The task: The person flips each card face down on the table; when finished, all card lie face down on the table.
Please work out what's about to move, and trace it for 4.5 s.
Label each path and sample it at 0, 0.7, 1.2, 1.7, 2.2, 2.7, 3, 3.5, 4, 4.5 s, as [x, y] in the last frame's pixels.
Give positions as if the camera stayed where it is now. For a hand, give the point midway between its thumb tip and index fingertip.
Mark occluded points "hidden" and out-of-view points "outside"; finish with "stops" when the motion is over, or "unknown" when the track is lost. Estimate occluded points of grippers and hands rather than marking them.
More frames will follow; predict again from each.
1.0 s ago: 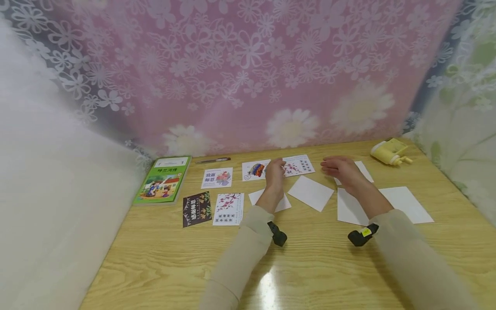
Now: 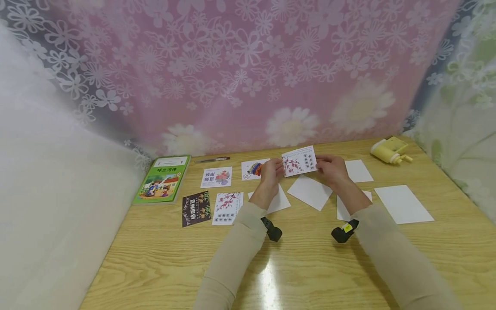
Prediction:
left hand: [287, 160] [286, 159] [286, 160] [289, 161] [288, 163] [286, 165] [285, 164] [285, 165] [285, 167] [267, 163]
right hand: [320, 160] [317, 159] [320, 158] [319, 155] [318, 156] [318, 160] [318, 158] [317, 157] [316, 158] [303, 159]

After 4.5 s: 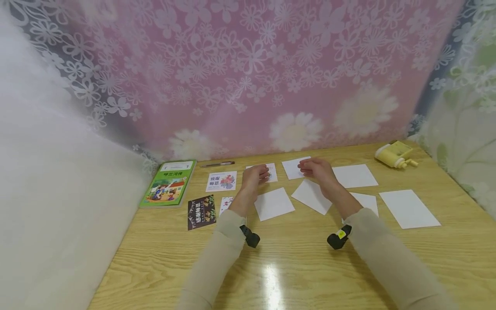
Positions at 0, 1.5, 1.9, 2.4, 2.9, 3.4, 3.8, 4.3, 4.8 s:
left hand: [271, 167] [248, 171] stops
right hand: [307, 163] [282, 170] [279, 171] [279, 170] [281, 167] [283, 171] [283, 173] [283, 175] [281, 178]

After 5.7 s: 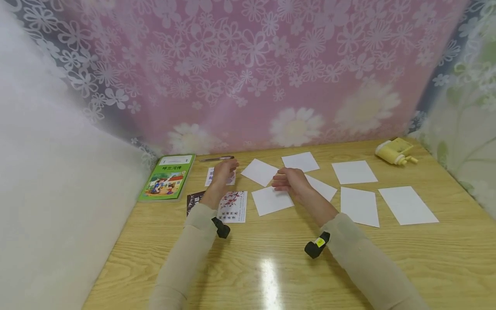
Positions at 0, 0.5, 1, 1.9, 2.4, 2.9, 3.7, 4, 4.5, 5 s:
white card with plum blossom print: [232, 207] [232, 207] [232, 207] [230, 207] [227, 206] [226, 206] [228, 192] [231, 194] [232, 194] [233, 201]
left hand: [241, 161] [226, 169] [220, 183] [221, 192] [220, 192] [221, 193] [221, 190] [222, 191] [224, 191] [226, 199]
right hand: [284, 172] [273, 175] [261, 185] [254, 191] [251, 193] [249, 195] [252, 189] [250, 194] [250, 198] [253, 201]

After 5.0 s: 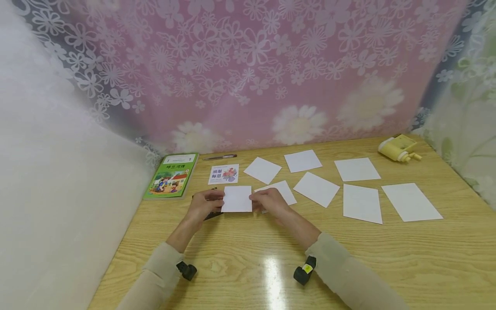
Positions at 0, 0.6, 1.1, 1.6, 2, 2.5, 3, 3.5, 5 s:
dark floral card with white back: [208, 205] [208, 205] [208, 205] [208, 205] [207, 205] [208, 205] [206, 205] [201, 204] [195, 203]
left hand: [229, 197] [227, 194] [228, 195] [227, 195] [219, 193] [199, 194] [191, 199] [192, 200] [187, 200]
right hand: [255, 198] [256, 195] [255, 194] [255, 193] [249, 194] [233, 193] [224, 195] [223, 197] [214, 206]

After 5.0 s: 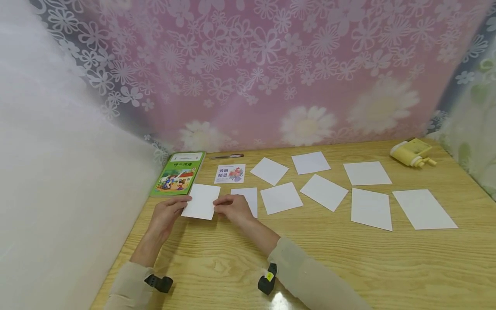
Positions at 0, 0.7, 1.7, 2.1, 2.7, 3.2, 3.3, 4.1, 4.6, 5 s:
left hand: [193, 199] [194, 202] [197, 204] [197, 203] [203, 183] [213, 169] [216, 168] [218, 167] [217, 165] [217, 162]
right hand: [220, 205] [225, 200] [226, 199] [232, 195] [248, 179] [254, 172] [254, 172] [252, 172] stops

